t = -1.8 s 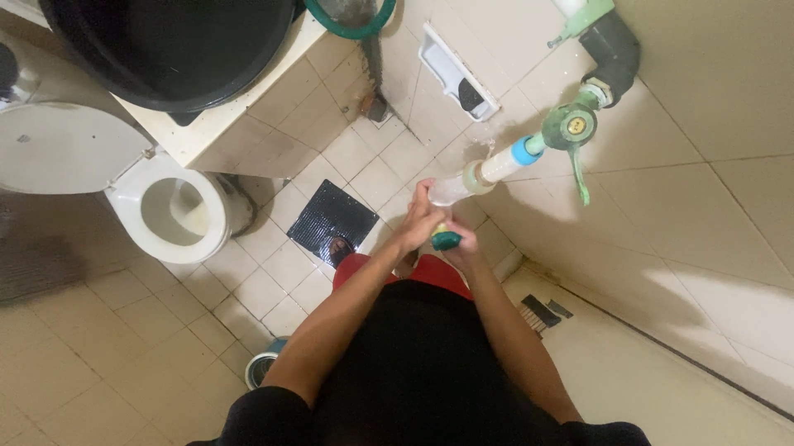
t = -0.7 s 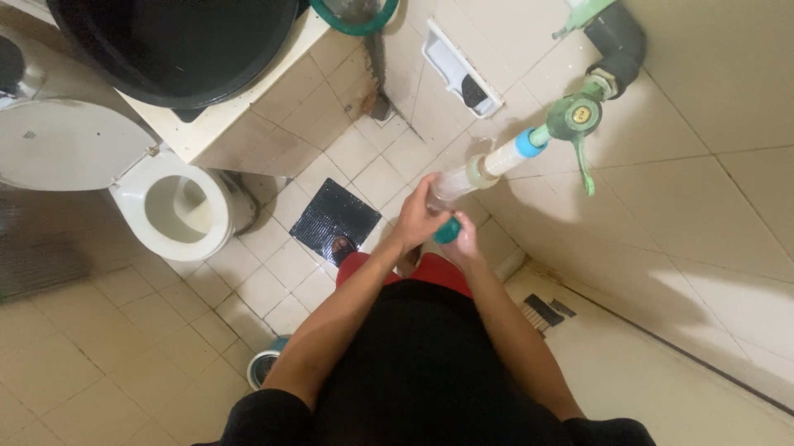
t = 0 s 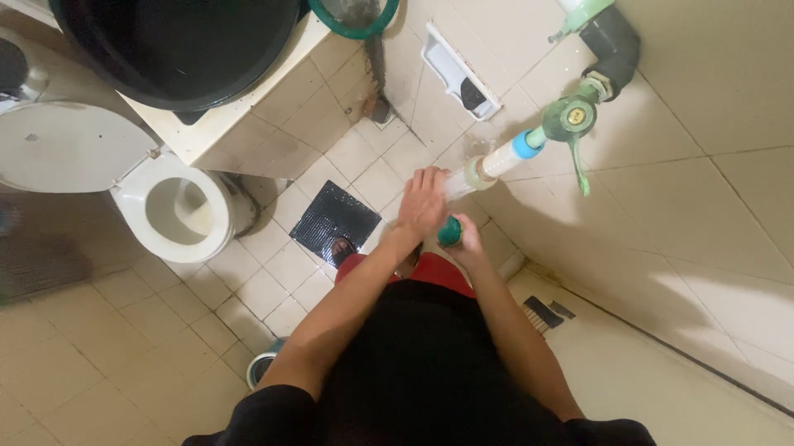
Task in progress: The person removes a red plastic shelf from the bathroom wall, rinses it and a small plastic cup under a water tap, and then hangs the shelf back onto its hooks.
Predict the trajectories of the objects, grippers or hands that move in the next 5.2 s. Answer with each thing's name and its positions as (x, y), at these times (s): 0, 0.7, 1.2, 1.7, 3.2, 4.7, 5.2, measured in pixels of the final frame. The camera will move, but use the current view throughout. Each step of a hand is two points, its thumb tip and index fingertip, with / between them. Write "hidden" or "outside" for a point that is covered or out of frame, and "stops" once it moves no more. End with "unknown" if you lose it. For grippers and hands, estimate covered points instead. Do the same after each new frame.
small clear plastic cup: (444, 188) (424, 203) (438, 192) (444, 191) (405, 186) (309, 211) (298, 215)
round green and yellow sponge: (450, 230) (455, 201) (464, 204) (477, 210) (484, 227) hidden (446, 188)
left hand: (440, 206)/(447, 175) (431, 222)/(428, 176) (444, 214)/(441, 180) (454, 209)/(446, 176) (417, 198)/(413, 167) (293, 209)/(308, 210) (280, 213)/(293, 216)
right hand: (451, 215)/(448, 217) (424, 204)/(446, 193) (434, 214)/(453, 197) (456, 207)/(473, 191) (475, 215)/(482, 203) (422, 170)/(426, 178) (449, 157)/(449, 174)

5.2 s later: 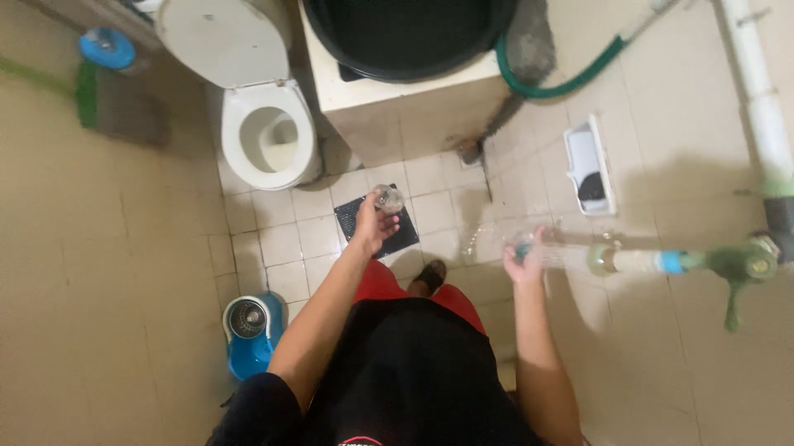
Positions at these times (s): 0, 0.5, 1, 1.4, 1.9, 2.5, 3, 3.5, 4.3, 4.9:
small clear plastic cup: (388, 199) (313, 187) (203, 213) (181, 250) (190, 272) (284, 141) (442, 181) (550, 189) (321, 165) (130, 231)
round green and yellow sponge: (522, 249) (504, 249) (482, 251) (348, 134) (324, 91) stops
green tap lever: (734, 302) (734, 302) (734, 302) (734, 302) (734, 302) (734, 302) (699, 309) (695, 287) (731, 267) hidden
left hand: (378, 190)/(381, 198) (301, 179)/(308, 186) (202, 202)/(205, 199) (189, 247)/(189, 247) (202, 263)/(191, 265) (294, 151)/(279, 127) (438, 203)/(456, 167) (521, 216)/(561, 175) (329, 180)/(326, 152) (151, 229)/(122, 224)
right hand: (536, 225)/(527, 239) (501, 248)/(514, 234) (487, 260)/(494, 260) (357, 137)/(368, 132) (362, 124)/(368, 119) (562, 278)/(558, 270) (736, 339)/(753, 308) (680, 314)/(740, 244) (533, 267)/(528, 269) (261, 191)/(256, 174)

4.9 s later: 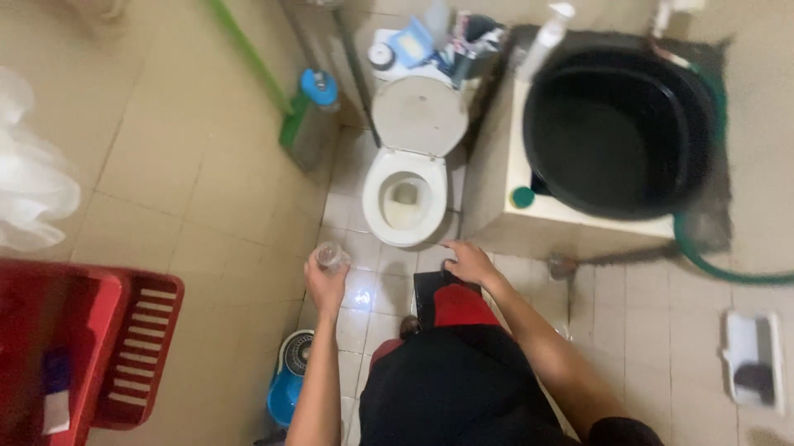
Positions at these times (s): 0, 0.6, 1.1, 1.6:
small clear plastic cup: (329, 258) (333, 152) (351, 102) (355, 107)
dark blue razor: (442, 62) (432, 35) (432, 33) (428, 24)
left hand: (349, 263)/(322, 248) (348, 159)/(323, 146) (364, 106)/(341, 91) (366, 115)/(344, 99)
right hand: (444, 261)/(440, 243) (435, 88)/(437, 88) (445, 80)/(445, 81) (436, 76)/(436, 77)

